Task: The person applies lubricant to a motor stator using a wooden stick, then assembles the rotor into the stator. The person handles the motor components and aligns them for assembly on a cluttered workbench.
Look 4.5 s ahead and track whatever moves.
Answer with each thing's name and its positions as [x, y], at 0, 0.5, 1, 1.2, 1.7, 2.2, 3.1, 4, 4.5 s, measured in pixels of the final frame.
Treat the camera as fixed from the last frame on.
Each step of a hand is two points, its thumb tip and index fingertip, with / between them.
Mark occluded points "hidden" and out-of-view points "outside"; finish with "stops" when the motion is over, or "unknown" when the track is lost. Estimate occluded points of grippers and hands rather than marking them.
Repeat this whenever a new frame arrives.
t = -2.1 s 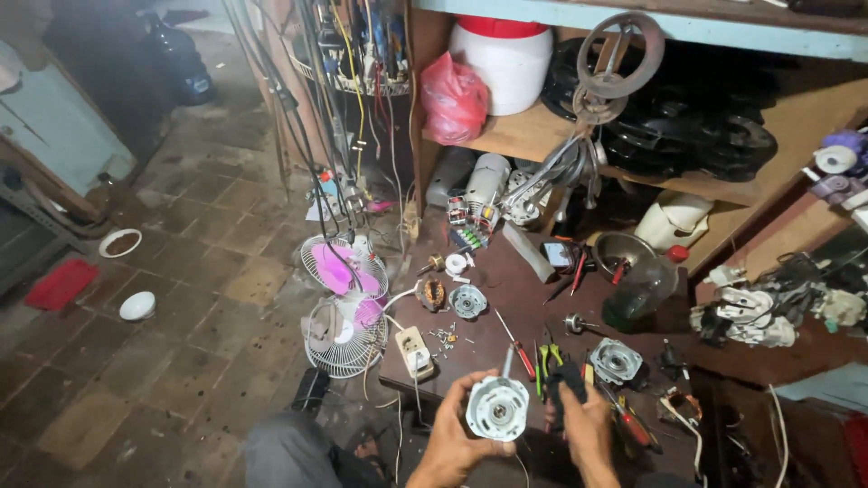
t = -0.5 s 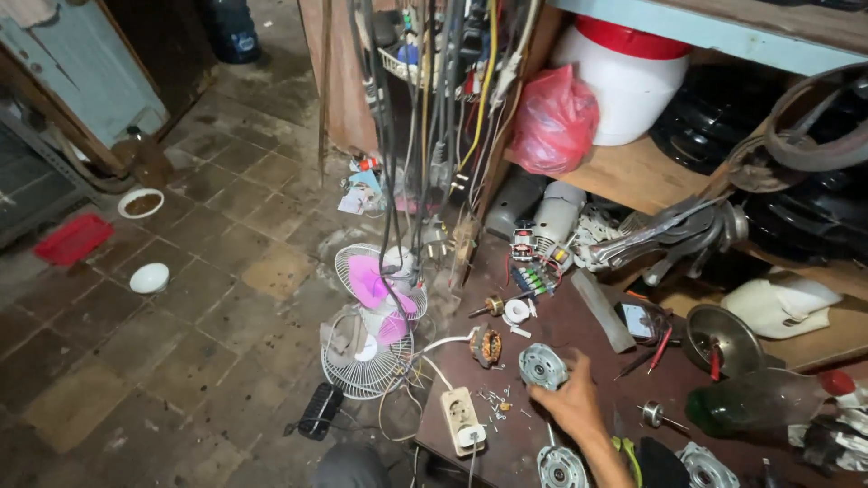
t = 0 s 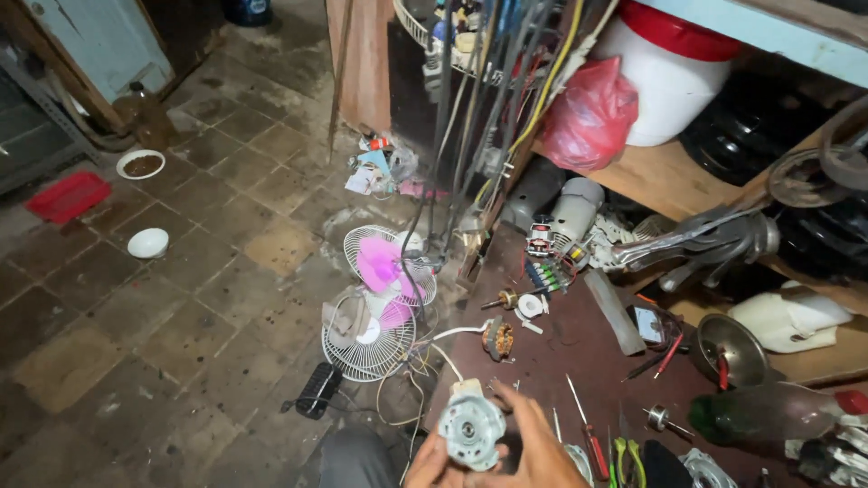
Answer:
round silver motor end cover: [471, 428] [385, 397] [384, 407] [400, 447] outside outside outside outside outside
copper-wound stator with wires: [498, 339] [500, 335] [483, 329] [472, 365] outside outside outside outside outside
left hand: [438, 438]/[466, 406] [359, 414]/[393, 396] [380, 424]/[384, 390] [409, 458]/[404, 404] outside outside outside outside outside
right hand: [474, 466]/[496, 382] [487, 361]/[509, 314] [466, 356]/[492, 305] [448, 391]/[492, 337] outside outside outside outside outside

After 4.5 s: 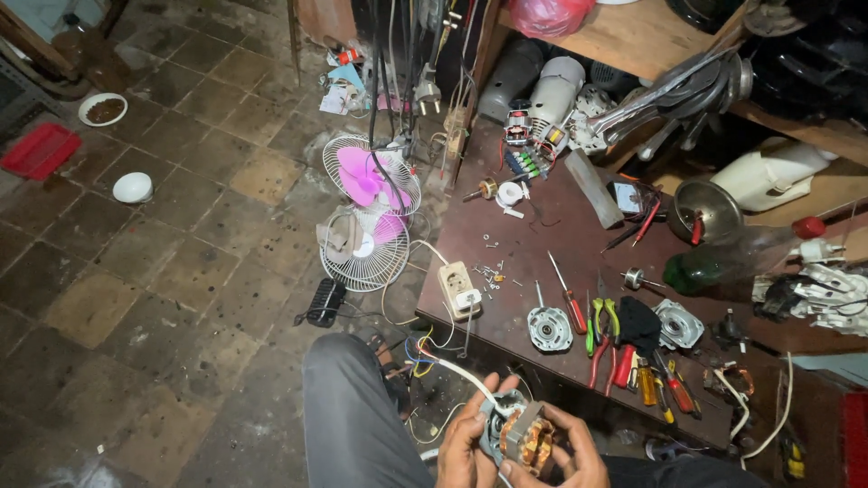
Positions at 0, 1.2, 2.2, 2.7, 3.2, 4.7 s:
left hand: [480, 416]/[496, 380] [484, 410]/[500, 371] [492, 413]/[504, 372] [491, 410]/[506, 372] [496, 413]/[513, 381] [495, 409]/[515, 377]

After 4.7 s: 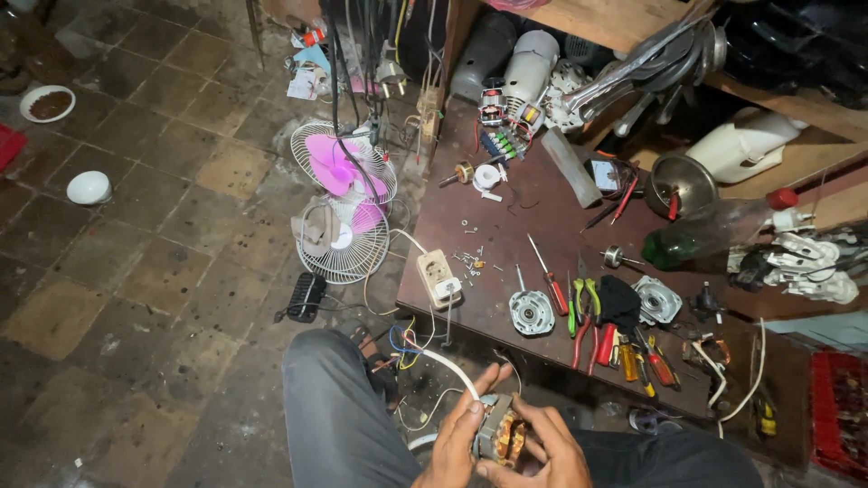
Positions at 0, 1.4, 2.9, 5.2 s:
copper-wound stator with wires: [503, 431] [504, 428] [496, 406] hidden
left hand: [478, 403]/[497, 368] [501, 422]/[503, 372] [476, 385]/[508, 372] unknown
right hand: [481, 463]/[512, 394] [478, 459]/[514, 396] [529, 417]/[526, 403] [502, 158]/[505, 173]

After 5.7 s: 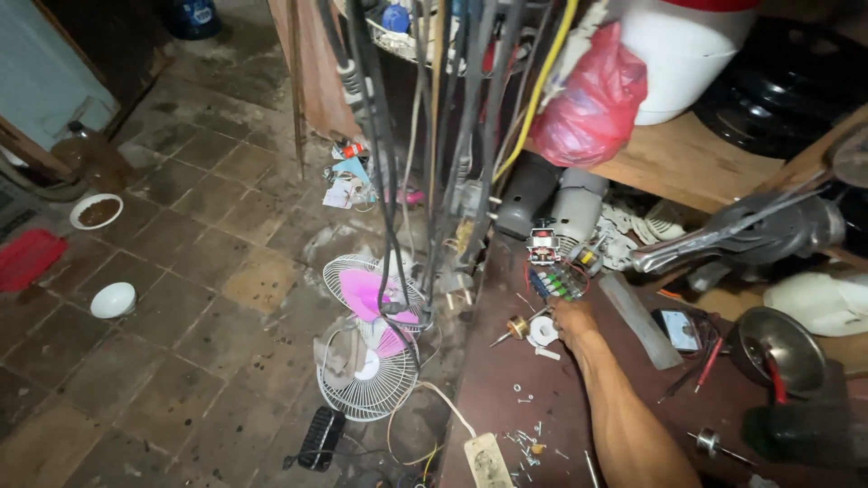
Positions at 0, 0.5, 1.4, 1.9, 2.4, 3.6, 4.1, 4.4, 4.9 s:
rotor with steel shaft: [518, 327] outside outside outside outside outside outside outside outside
right hand: [549, 298]/[553, 309] outside outside outside outside outside outside outside outside

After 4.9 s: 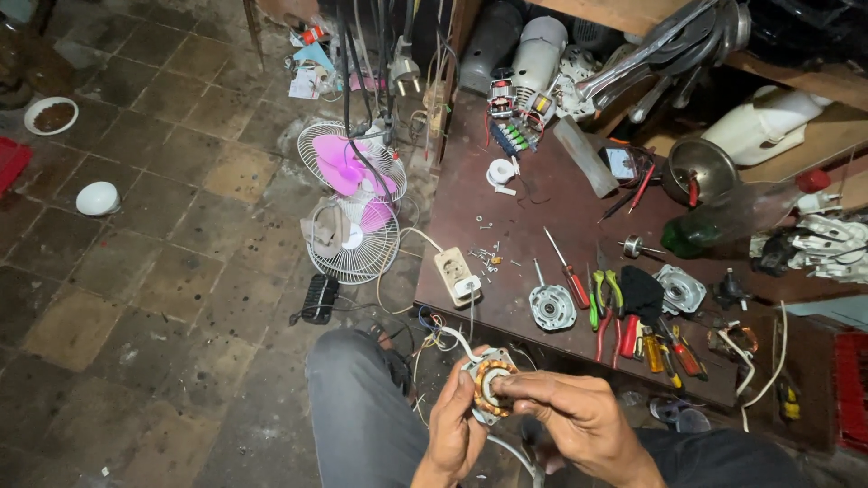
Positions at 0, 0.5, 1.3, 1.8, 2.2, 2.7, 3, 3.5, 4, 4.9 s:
silver motor cover with side rod: [552, 306] [552, 306] [552, 306] [552, 306] [559, 302] [629, 329] [596, 347] [582, 355] [554, 365] [522, 373]
round silver motor end cover: [486, 385] [484, 382] [477, 378] [455, 359] [459, 354] [476, 365] stops
copper-wound stator with wires: [494, 386] [490, 383] [484, 381] [458, 357] [462, 353] [477, 360] [472, 363] [477, 360] [490, 370] [491, 371]
rotor with steel shaft: [496, 386] [494, 382] [490, 378] [458, 355] [462, 352] [479, 359] [469, 360] [480, 359] [505, 369] [542, 375]
left hand: [464, 372]/[486, 349] [461, 371]/[483, 347] [458, 365]/[479, 343] [420, 350]/[444, 333] [429, 349]/[446, 330] [441, 351]/[476, 336] [439, 350]/[488, 339] [446, 354]/[458, 335] [474, 366]/[468, 341] [474, 366]/[479, 341]
right hand: [520, 402]/[501, 388] [518, 396]/[497, 380] [502, 395]/[493, 361] [558, 306]/[575, 294] [538, 318]/[584, 297] [672, 333]/[631, 311] [632, 334]/[581, 322] [622, 347]/[565, 330] [587, 358]/[555, 339] [502, 401]/[532, 341]

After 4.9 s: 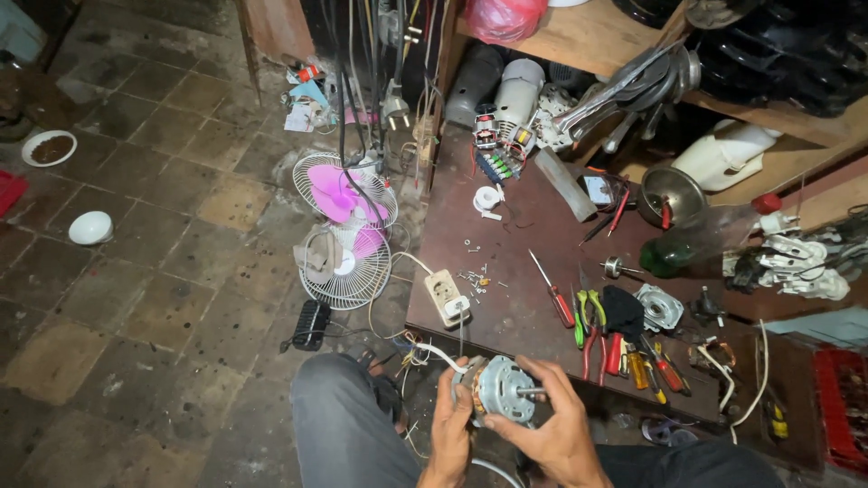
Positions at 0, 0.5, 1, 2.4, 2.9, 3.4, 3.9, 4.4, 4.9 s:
silver motor cover with side rod: [507, 389] [498, 394] [495, 393] [487, 396] [485, 400] [482, 395] [469, 386] stops
round silver motor end cover: [464, 386] [464, 387] [460, 387] [462, 391] [455, 388] [449, 385] [442, 382] stops
rotor with steel shaft: [528, 392] [526, 396] [525, 398] [508, 404] [496, 408] [491, 403] stops
left hand: [461, 385]/[467, 361] [451, 383]/[468, 362] [454, 385]/[466, 363] [480, 400]/[474, 365] [483, 404]/[476, 367] [480, 392]/[475, 365] [470, 385]/[448, 361] [466, 385]/[438, 359] [466, 384]/[442, 357]
right hand: [490, 417]/[517, 358] [484, 421]/[507, 363] [478, 421]/[506, 368] [465, 429]/[499, 350] [491, 380]/[482, 384] [494, 376]/[480, 372] [498, 407]/[499, 394] [495, 400]/[496, 396] [495, 417]/[494, 397]

